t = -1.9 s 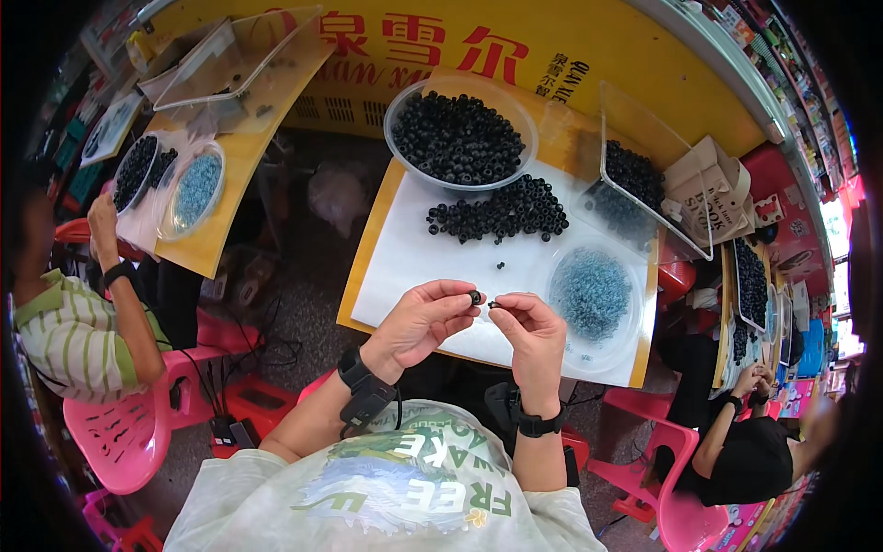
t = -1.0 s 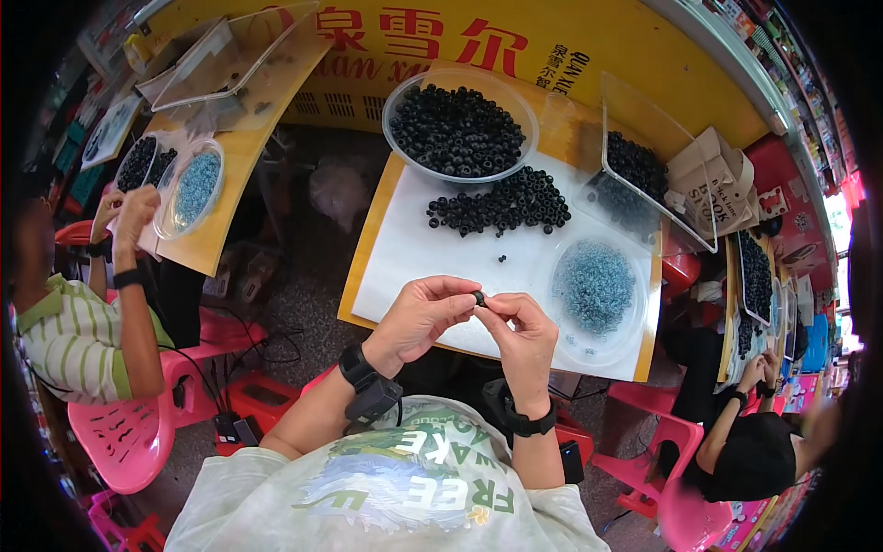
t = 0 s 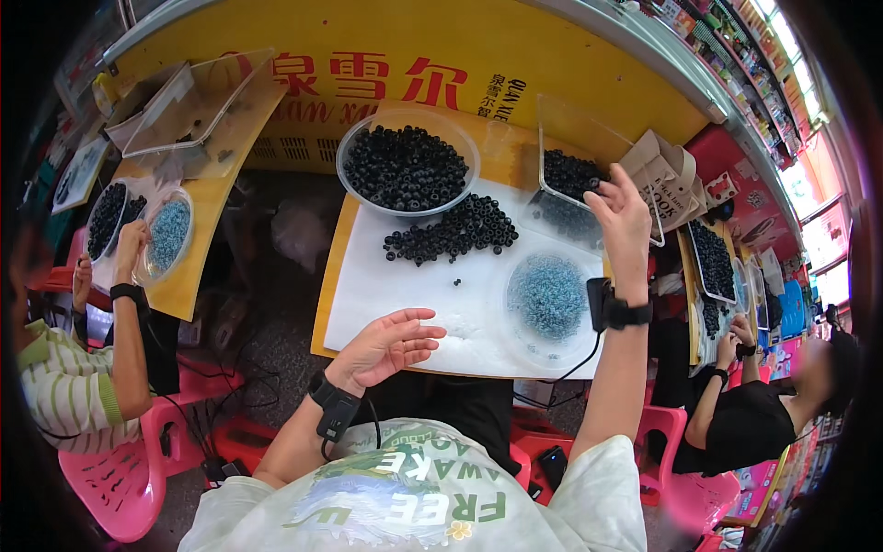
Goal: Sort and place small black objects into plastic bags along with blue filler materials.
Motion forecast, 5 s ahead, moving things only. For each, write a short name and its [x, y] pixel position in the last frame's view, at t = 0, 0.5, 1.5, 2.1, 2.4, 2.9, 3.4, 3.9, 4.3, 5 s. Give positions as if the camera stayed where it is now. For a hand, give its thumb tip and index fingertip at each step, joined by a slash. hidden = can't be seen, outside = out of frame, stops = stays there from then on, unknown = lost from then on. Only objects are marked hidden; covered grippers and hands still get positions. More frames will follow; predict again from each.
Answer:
black ring-shaped cap: hidden hidden [436, 325] [442, 323] [462, 336] [448, 346] [410, 320] [422, 313] [427, 314] [433, 329]
small black plug: [457, 282] [457, 282] [457, 282] [457, 282] [457, 282] [457, 282] [456, 281] [450, 303] [439, 316] [436, 334]
left hand: [417, 324]/[431, 315] [405, 326]/[419, 320] [430, 320]/[434, 317] [436, 329]/[441, 315] [453, 342]/[460, 328] [437, 345]/[448, 336] [398, 321]/[409, 311] [411, 314]/[417, 304] [415, 314]/[422, 305] [424, 329]/[431, 318]
right hand: [588, 200]/[603, 178] [502, 250]/[504, 250] [520, 348]/[522, 342] [568, 350]/[573, 346] [504, 345]/[507, 336] [453, 355]/[458, 342] [462, 286]/[459, 277] [456, 304]/[450, 296] [444, 323]/[443, 312] [436, 344]/[436, 322]

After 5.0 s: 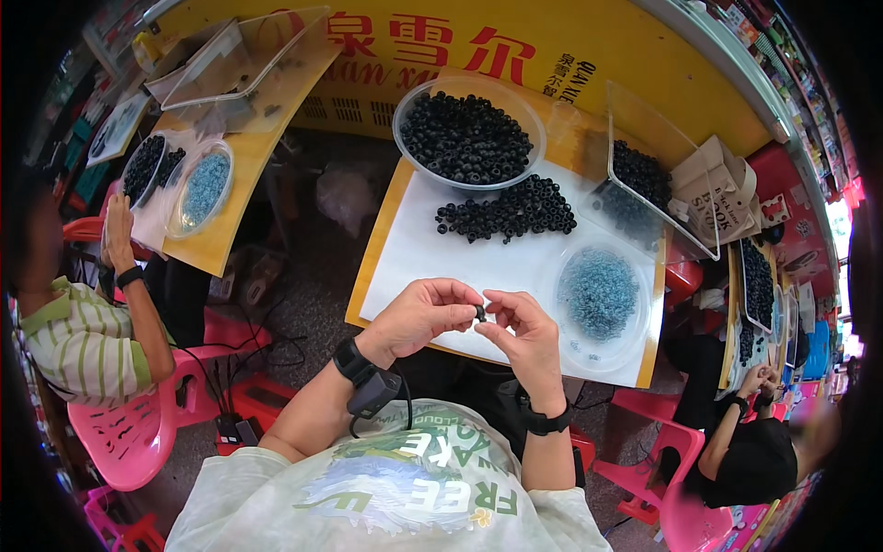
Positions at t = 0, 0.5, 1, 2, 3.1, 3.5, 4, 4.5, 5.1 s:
black ring-shaped cap: [480, 312] [474, 335] hidden hidden hidden hidden hidden hidden hidden
black ring-shaped cap: hidden hidden hidden [488, 295] [475, 299] [515, 306] [507, 310] [480, 296] [453, 286]
left hand: [471, 311]/[479, 300] [463, 333]/[475, 309] [454, 290]/[472, 286] [472, 285]/[481, 285] [469, 296]/[474, 289] [506, 307]/[516, 296] [496, 311]/[508, 298] [471, 299]/[479, 288] [443, 289]/[451, 276]
right hand: [481, 328]/[485, 305] [468, 346]/[467, 324] [633, 192]/[652, 168] [491, 307]/[498, 280] [599, 356]/[602, 357] [611, 341]/[613, 336] [521, 319]/[524, 309] [522, 288]/[524, 277] [512, 252]/[510, 243]

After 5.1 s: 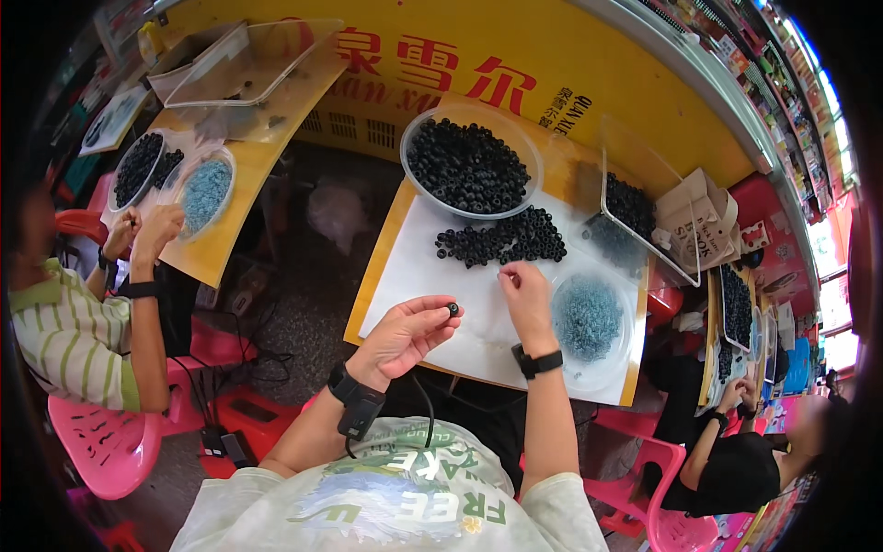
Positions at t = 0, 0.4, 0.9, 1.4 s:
black ring-shaped cap: [453, 309] [476, 310] [489, 316] [486, 321]
small black plug: [502, 273] [504, 310] [497, 320] hidden
left hand: [443, 311]/[450, 299] [466, 313]/[471, 301] [478, 317]/[485, 307] [476, 319]/[483, 312]
right hand: [505, 278]/[504, 269] [513, 315]/[506, 304] [501, 328]/[503, 316] [493, 334]/[499, 323]

